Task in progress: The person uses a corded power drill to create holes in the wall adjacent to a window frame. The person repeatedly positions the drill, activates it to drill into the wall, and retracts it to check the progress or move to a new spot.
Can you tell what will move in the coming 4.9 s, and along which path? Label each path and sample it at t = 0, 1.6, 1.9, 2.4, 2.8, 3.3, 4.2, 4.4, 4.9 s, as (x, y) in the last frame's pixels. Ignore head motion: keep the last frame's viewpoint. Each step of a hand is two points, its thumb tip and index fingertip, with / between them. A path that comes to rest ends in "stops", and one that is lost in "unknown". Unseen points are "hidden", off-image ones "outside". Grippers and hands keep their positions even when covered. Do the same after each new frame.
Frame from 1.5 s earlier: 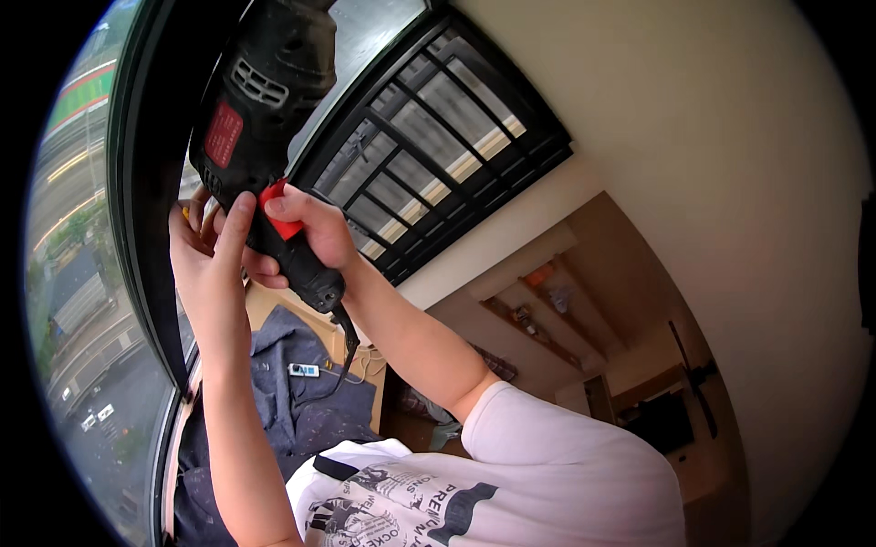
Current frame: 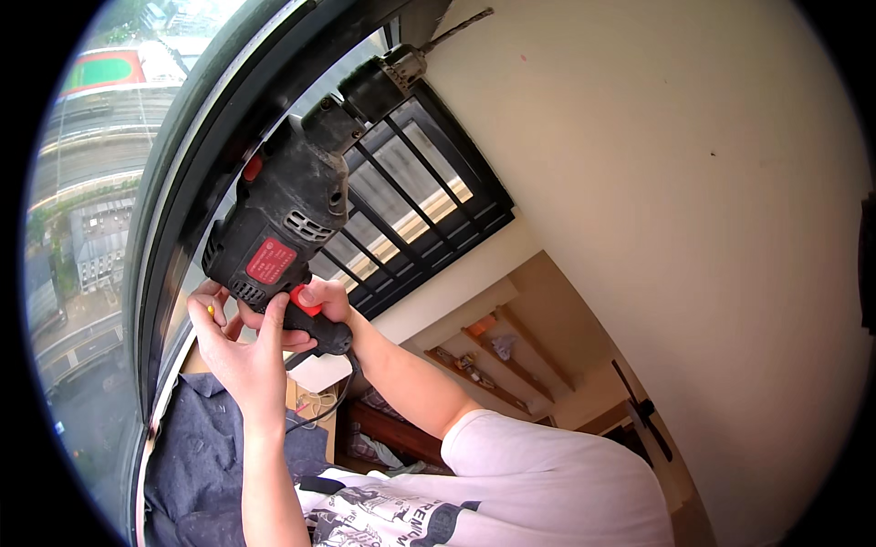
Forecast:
black corded power drill: (292, 198) (287, 203) (288, 202) (290, 202) (291, 201) (291, 196) (270, 338) (239, 329) (220, 174)
left hand: (276, 298)/(229, 287) (272, 299)/(228, 292) (273, 298)/(228, 289) (273, 297)/(231, 308) (272, 296)/(232, 305) (278, 294)/(232, 302) (161, 304)/(137, 251) (156, 267)/(181, 241) (157, 229)/(173, 233)
right hand: (307, 294)/(259, 310) (304, 298)/(255, 305) (305, 296)/(256, 301) (309, 297)/(260, 304) (309, 297)/(262, 307) (310, 292)/(263, 307) (329, 282)/(290, 307) (300, 303)/(257, 317) (245, 273)/(209, 292)

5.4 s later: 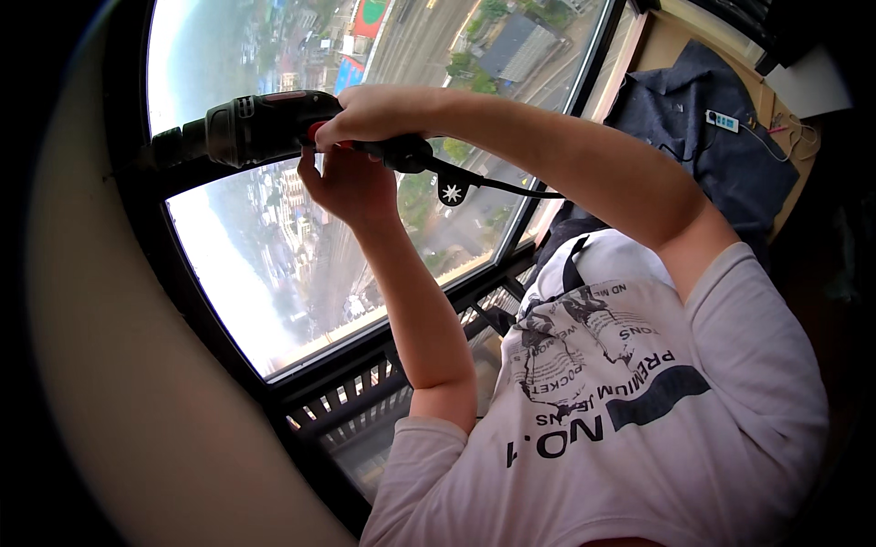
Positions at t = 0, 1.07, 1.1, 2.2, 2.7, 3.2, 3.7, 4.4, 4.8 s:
right hand: (318, 147)/(341, 148) (315, 149)/(339, 135) (315, 149)/(339, 134) (317, 149)/(339, 144) (313, 150)/(338, 127) (314, 152)/(341, 125) stops

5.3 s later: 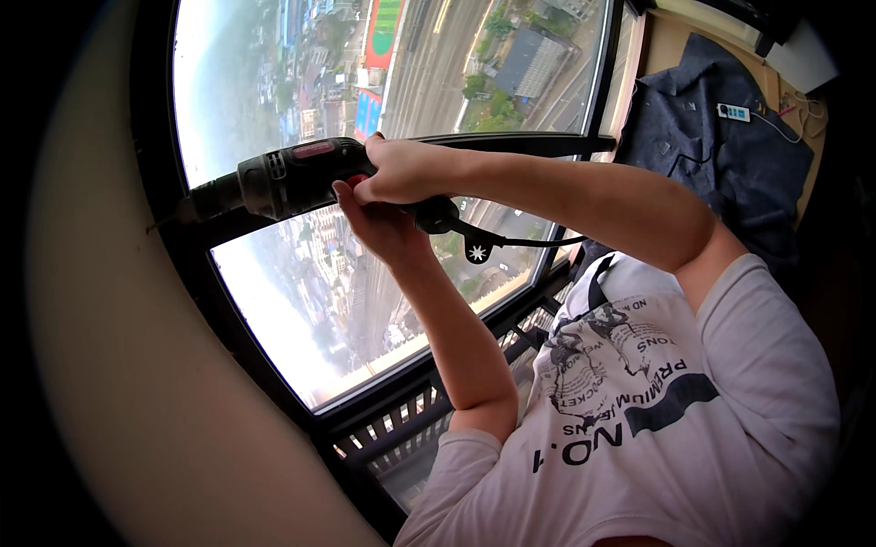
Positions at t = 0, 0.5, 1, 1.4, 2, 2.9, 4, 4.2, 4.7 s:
left hand: (329, 195)/(356, 166) (327, 191)/(355, 162) (326, 190)/(353, 156) (329, 184)/(357, 169) (325, 184)/(352, 150) (326, 183)/(353, 157) (328, 177)/(354, 147) stops
right hand: (356, 196)/(380, 163) (351, 194)/(377, 162) (351, 194)/(379, 162) (352, 193)/(379, 145) (351, 191)/(378, 158) (354, 193)/(377, 159) (352, 192)/(379, 148) stops

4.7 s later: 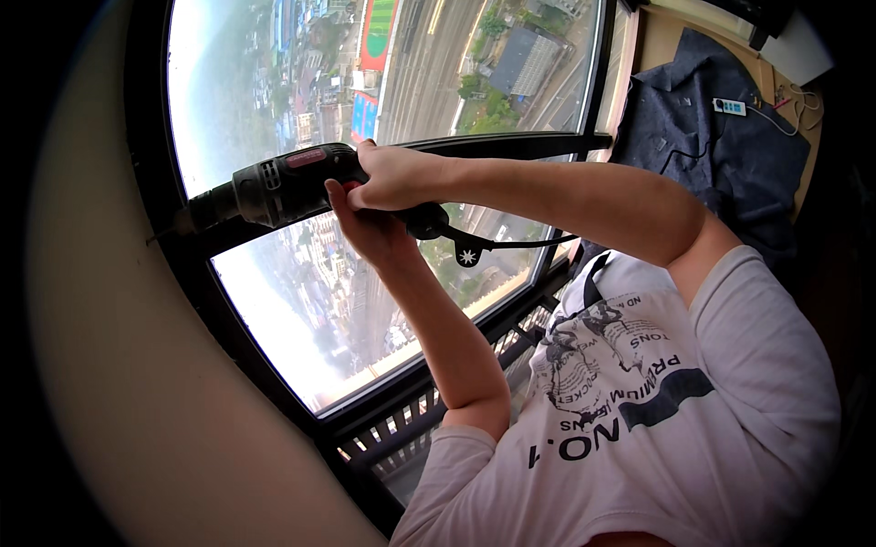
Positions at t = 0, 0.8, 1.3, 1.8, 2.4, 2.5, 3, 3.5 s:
left hand: (321, 189)/(350, 153) (321, 192)/(348, 178) (321, 188)/(351, 176) (322, 188)/(350, 180) (320, 185)/(349, 177) (321, 189)/(349, 186) (321, 181)/(350, 167) (321, 185)/(348, 159)

